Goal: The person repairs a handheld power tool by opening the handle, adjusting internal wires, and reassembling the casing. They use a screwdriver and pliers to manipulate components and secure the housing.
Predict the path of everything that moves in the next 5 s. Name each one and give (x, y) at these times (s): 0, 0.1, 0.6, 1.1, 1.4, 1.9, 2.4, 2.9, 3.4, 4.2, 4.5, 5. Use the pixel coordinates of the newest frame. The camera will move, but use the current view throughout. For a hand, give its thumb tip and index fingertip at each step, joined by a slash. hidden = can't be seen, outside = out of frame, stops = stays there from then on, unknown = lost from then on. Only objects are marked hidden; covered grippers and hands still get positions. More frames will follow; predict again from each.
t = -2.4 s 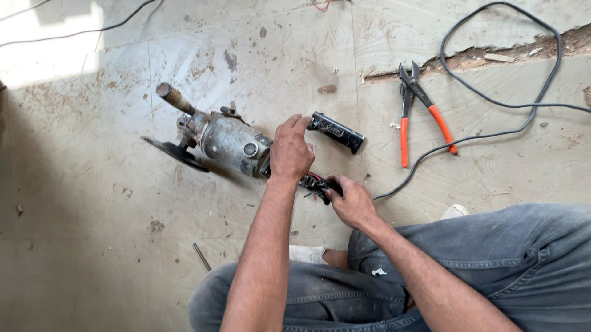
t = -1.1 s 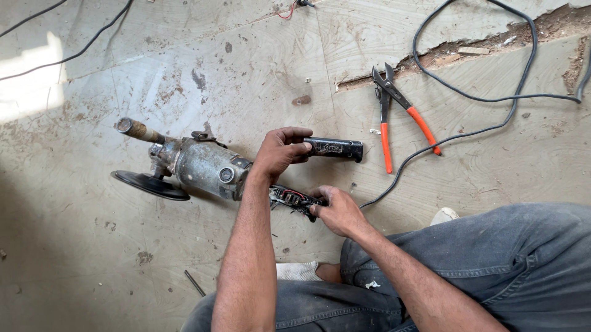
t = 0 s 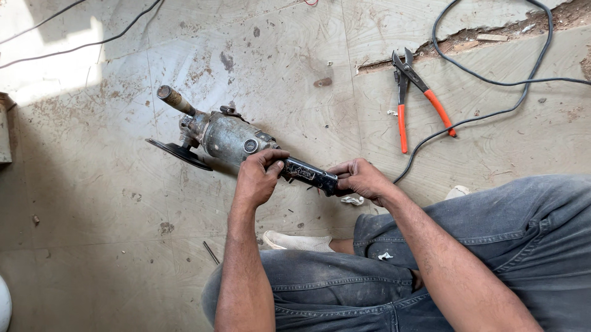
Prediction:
left hand: (282, 162)/(287, 152) (283, 161)/(287, 153) (283, 161)/(289, 155) (286, 162)/(290, 158) (282, 163)/(285, 158) (276, 175)/(273, 171) (283, 173)/(281, 170) (283, 167)/(282, 169) (281, 169)/(281, 173) (302, 166)/(294, 167) stops
right hand: (336, 187)/(323, 175) (338, 188)/(325, 173) (343, 188)/(329, 172) (340, 185)/(326, 172) (328, 193)/(324, 173) (320, 191)/(327, 167) (322, 190)/(329, 166) (320, 189)/(328, 168) (318, 187)/(324, 170) (327, 187)/(324, 170) (328, 181)/(322, 169) (328, 175)/(323, 178)

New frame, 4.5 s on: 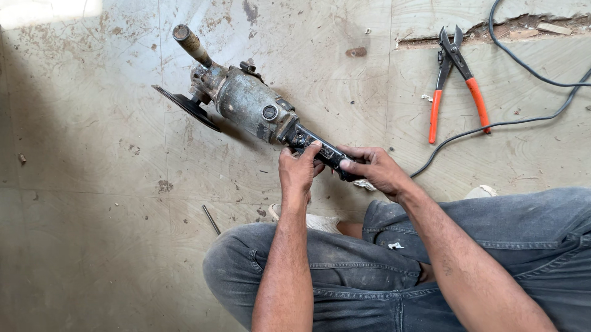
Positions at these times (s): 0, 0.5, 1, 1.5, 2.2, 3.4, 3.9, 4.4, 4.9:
gray metal angle grinder: (253, 106) (254, 106) (250, 106) (248, 107) (253, 107) (296, 107) (309, 92) (305, 95) (319, 80)
black handle cover: (323, 151) (324, 152) (320, 151) (314, 150) (323, 147) (352, 167) (337, 162) (329, 165) (350, 148)
left hand: (316, 143)/(307, 143) (318, 143)/(307, 141) (313, 143)/(305, 142) (323, 155)/(308, 148) (338, 158)/(324, 151) (367, 160)/(367, 179) (347, 164)/(345, 174) (344, 180)/(330, 186) (217, 275)/(202, 275)
right hand: (342, 164)/(335, 150) (342, 157)/(334, 160) (348, 169)/(335, 154) (350, 173)/(341, 157) (340, 146)/(339, 170) (381, 178)/(372, 197) (339, 162)/(340, 182) (329, 155)/(326, 171) (352, 141)/(345, 156)

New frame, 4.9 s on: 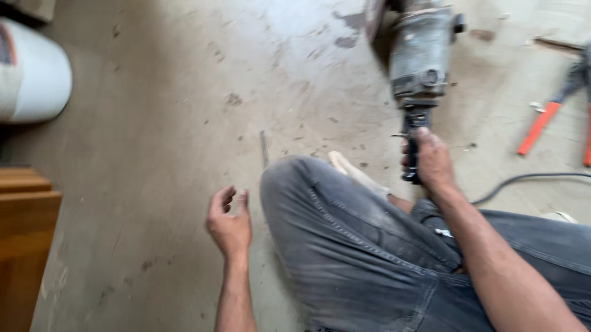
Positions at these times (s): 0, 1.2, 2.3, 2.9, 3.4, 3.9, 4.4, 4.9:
gray metal angle grinder: (420, 53) (403, 66) (388, 61) (386, 61) (389, 63) (393, 46) (397, 50) (394, 51)
black handle cover: (417, 134) (405, 131) (388, 132) (386, 130) (385, 130) (383, 127) stops
green-handled screwdriver: hidden hidden (411, 116) (429, 98) (487, 44) hidden hidden hidden
left hand: (247, 196)/(233, 191) (189, 86)/(200, 87) (405, 115)/(387, 104) (430, 83)/(405, 82) (510, 34)/(478, 29) (487, 80)/(491, 91) (484, 88)/(486, 92) (451, 86)/(441, 86)
right hand: (423, 127)/(407, 141) (414, 115)/(406, 136) (390, 127)/(385, 149) (387, 126)/(380, 150) (385, 127)/(382, 146) (377, 133)/(386, 141) stops

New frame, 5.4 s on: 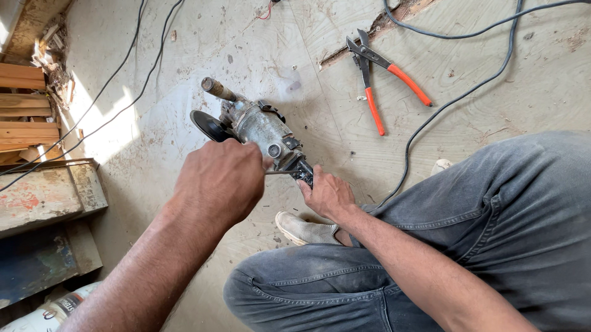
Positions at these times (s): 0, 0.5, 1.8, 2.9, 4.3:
left hand: (254, 166)/(248, 168) (257, 175)/(260, 176) (263, 177)/(246, 168) (253, 179)/(261, 167) (266, 178)/(256, 174)
right hand: (302, 183)/(318, 177) (301, 184)/(316, 177) (292, 182)/(312, 171) (289, 182)/(314, 168) (302, 179)/(322, 168)

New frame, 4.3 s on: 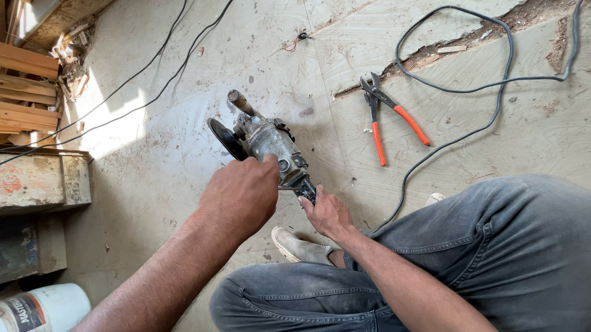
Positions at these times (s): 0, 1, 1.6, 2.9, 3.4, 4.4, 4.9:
gray metal angle grinder: (273, 149) (273, 145) (273, 147) (275, 155) (280, 157) (285, 142) (287, 148)
black handle cover: (307, 191) (308, 191) (307, 191) (305, 194) (305, 193) (320, 188) (323, 188)
green-handled screwdriver: (282, 188) (280, 187) (283, 187) (272, 192) (280, 191) (260, 203) (248, 211)
left hand: (273, 185)/(263, 181) (273, 183)/(283, 163) (262, 178)/(263, 173) (253, 188)/(254, 179) (285, 167)/(273, 140) (231, 156)/(261, 167) (204, 206)/(232, 205)
right hand: (300, 198)/(319, 190) (302, 200)/(318, 195) (301, 199)/(319, 190) (295, 199)/(316, 192) (296, 199)/(316, 193) (312, 194)/(330, 191) (314, 194)/(332, 193)

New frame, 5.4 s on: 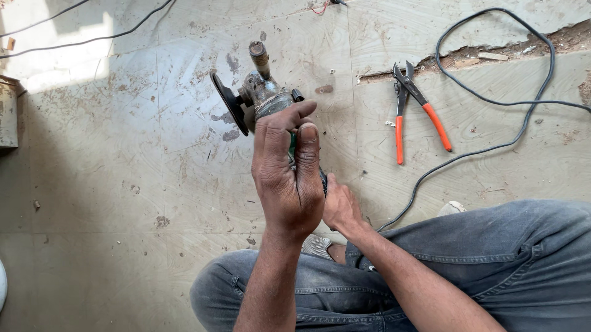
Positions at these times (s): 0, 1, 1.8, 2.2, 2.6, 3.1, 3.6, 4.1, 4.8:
gray metal angle grinder: (279, 113) (286, 121) (278, 129) (271, 130) (267, 132) (264, 132) (257, 141) (261, 136) (276, 128)
black handle cover: (324, 182) (314, 178) (306, 179) (299, 181) (296, 182) (293, 183) (287, 194) (290, 190) (315, 196)
green-handled screwdriver: (293, 148) hidden (299, 171) (303, 175) (283, 166) (289, 173) (270, 189) (273, 178) (271, 209)
left hand: (309, 128)/(310, 108) (298, 126)/(290, 119) (276, 158)/(270, 163) (278, 175)/(258, 185) (263, 165)/(254, 170) (293, 175)/(262, 174) (252, 209)/(250, 198) (267, 173)/(258, 179) (262, 226)/(256, 222)
right hand: (315, 190)/(332, 179) (306, 184)/(323, 184) (300, 187)/(315, 186) (293, 190)/(309, 188) (284, 190)/(292, 201) (282, 193)/(292, 201) (278, 211)/(288, 210) (282, 206)/(293, 204) (317, 174)/(325, 177)

